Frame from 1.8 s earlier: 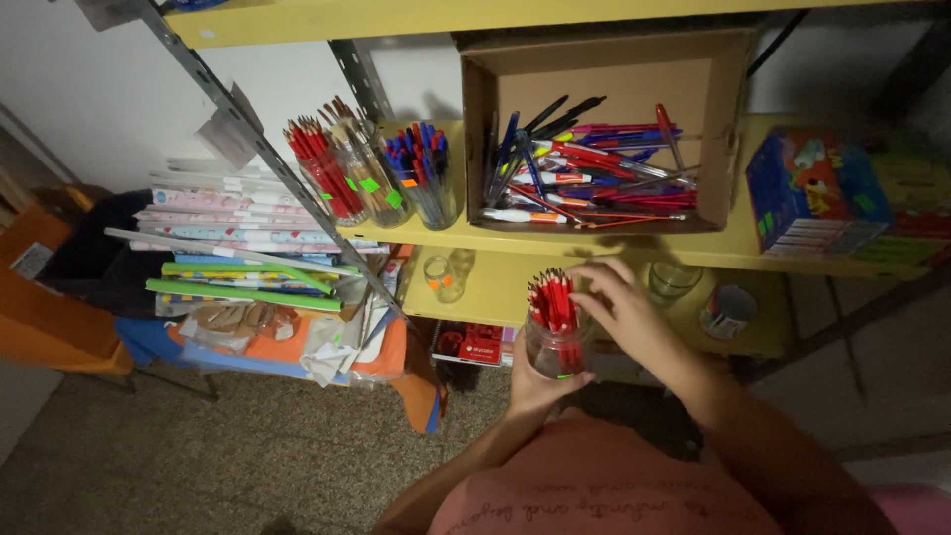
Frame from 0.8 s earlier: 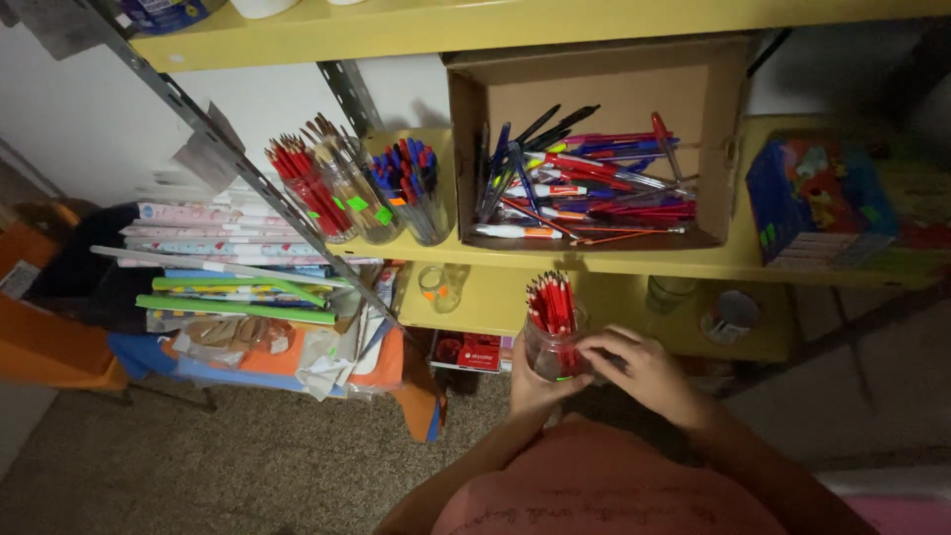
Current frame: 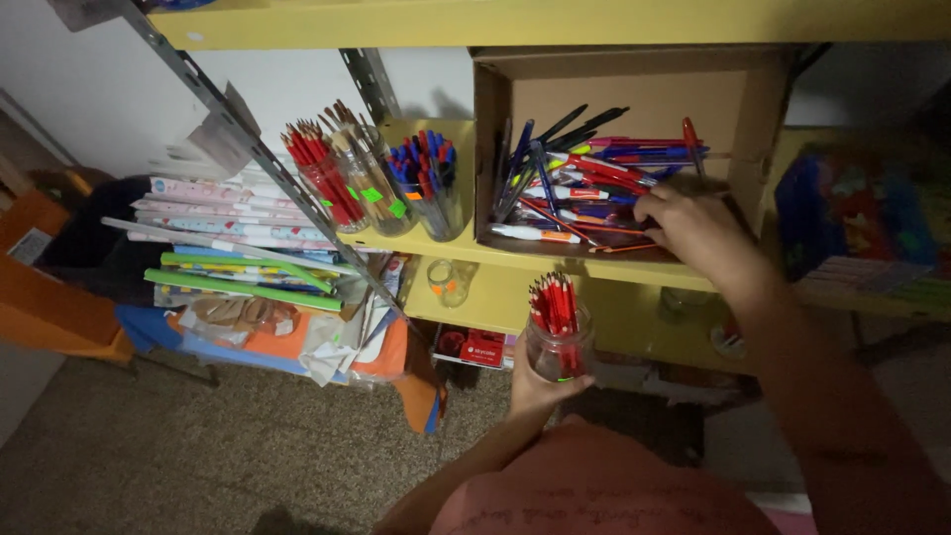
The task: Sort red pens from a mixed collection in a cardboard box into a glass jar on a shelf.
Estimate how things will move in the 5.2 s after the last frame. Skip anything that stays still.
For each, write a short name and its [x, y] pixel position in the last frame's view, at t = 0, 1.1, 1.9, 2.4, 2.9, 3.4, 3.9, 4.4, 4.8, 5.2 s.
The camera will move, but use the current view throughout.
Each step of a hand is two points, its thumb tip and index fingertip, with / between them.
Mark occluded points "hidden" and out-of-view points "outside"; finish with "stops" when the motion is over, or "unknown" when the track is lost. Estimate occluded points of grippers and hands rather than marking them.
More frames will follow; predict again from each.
wide glass jar of red pencils: [559, 330] [562, 332] [561, 331] [562, 333] [563, 334] [566, 335] [563, 335] [557, 338] [558, 342] [585, 361]
left hand: [596, 390]/[549, 329] [605, 393]/[557, 330] [600, 392]/[547, 327] [597, 397]/[549, 330] [601, 395]/[552, 330] [600, 400]/[553, 334] [607, 397]/[553, 330] [600, 397]/[549, 330] [600, 398]/[551, 334] [617, 417]/[571, 340]
right hand: [646, 235]/[641, 222] [667, 188]/[661, 204] [657, 216]/[669, 207] [661, 203]/[671, 202] [661, 206]/[663, 203] [645, 238]/[661, 223] [656, 211]/[657, 197] [650, 235]/[653, 222] [585, 370]/[595, 311] [584, 398]/[594, 268]

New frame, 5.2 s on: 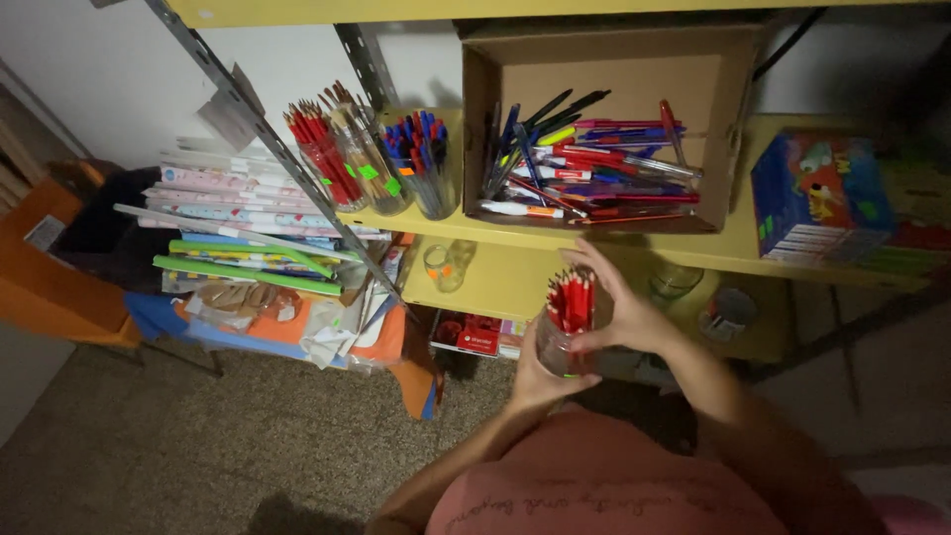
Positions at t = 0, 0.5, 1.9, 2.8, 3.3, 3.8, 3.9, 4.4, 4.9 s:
wide glass jar of red pencils: [571, 327] [575, 332] [456, 322] [373, 300] [384, 291] [379, 293] [375, 294] [327, 269] [323, 257]
left hand: [600, 381]/[558, 310] [602, 384]/[554, 311] [488, 377]/[438, 312] [380, 349]/[358, 295] [392, 334]/[370, 289] [388, 335]/[364, 292] [388, 336]/[362, 291] [338, 314]/[318, 266] [319, 298]/[317, 259]
right hand: [568, 361]/[580, 239] [547, 300]/[543, 293] [453, 293]/[445, 241] [381, 341]/[413, 276] [391, 330]/[419, 267] [389, 330]/[421, 270] [384, 331]/[416, 268] [328, 298]/[364, 245] [329, 273]/[359, 231]

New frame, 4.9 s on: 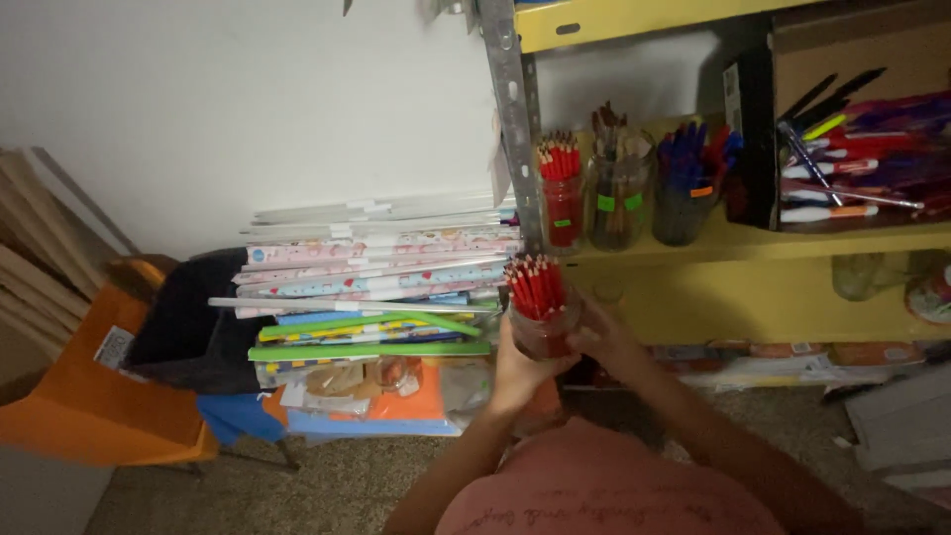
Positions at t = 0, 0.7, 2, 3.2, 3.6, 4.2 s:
wide glass jar of red pencils: [542, 311] [547, 300] [571, 310] [550, 313] [547, 311] [537, 309]
narrow glass jar of red pencils: [560, 193] [560, 193] [560, 193] [564, 193] [564, 185] [556, 147]
left hand: [569, 358]/[551, 314] [590, 346]/[544, 293] [601, 364]/[565, 311] [594, 360]/[541, 307] [592, 356]/[537, 304] [583, 350]/[529, 304]
right hand: [549, 327]/[557, 274] [651, 254]/[653, 233] [658, 245]/[694, 219] [554, 294]/[558, 243] [551, 218]/[560, 226] [548, 223]/[541, 195]

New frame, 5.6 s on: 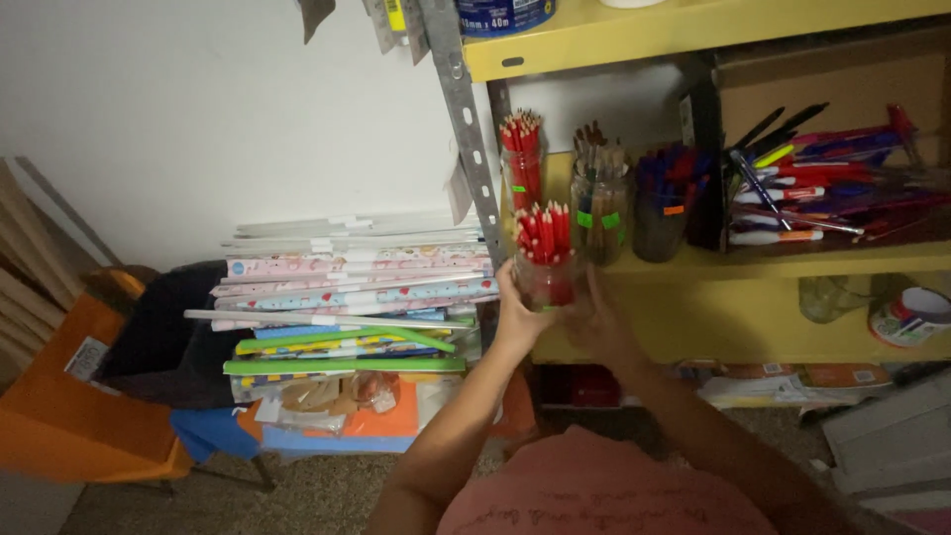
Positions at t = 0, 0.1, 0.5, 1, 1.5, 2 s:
wide glass jar of red pencils: [545, 260] [548, 253] [549, 250] [544, 236] [541, 230] [533, 217]
left hand: [574, 306]/[520, 257] [570, 300]/[518, 250] [572, 295]/[509, 244] [560, 287]/[505, 246] [574, 319]/[540, 277] [554, 310]/[534, 263]
right hand: [557, 329]/[585, 269] [568, 308]/[592, 256] [565, 299]/[589, 250] [562, 285]/[580, 239] [570, 320]/[567, 266] [558, 314]/[551, 266]

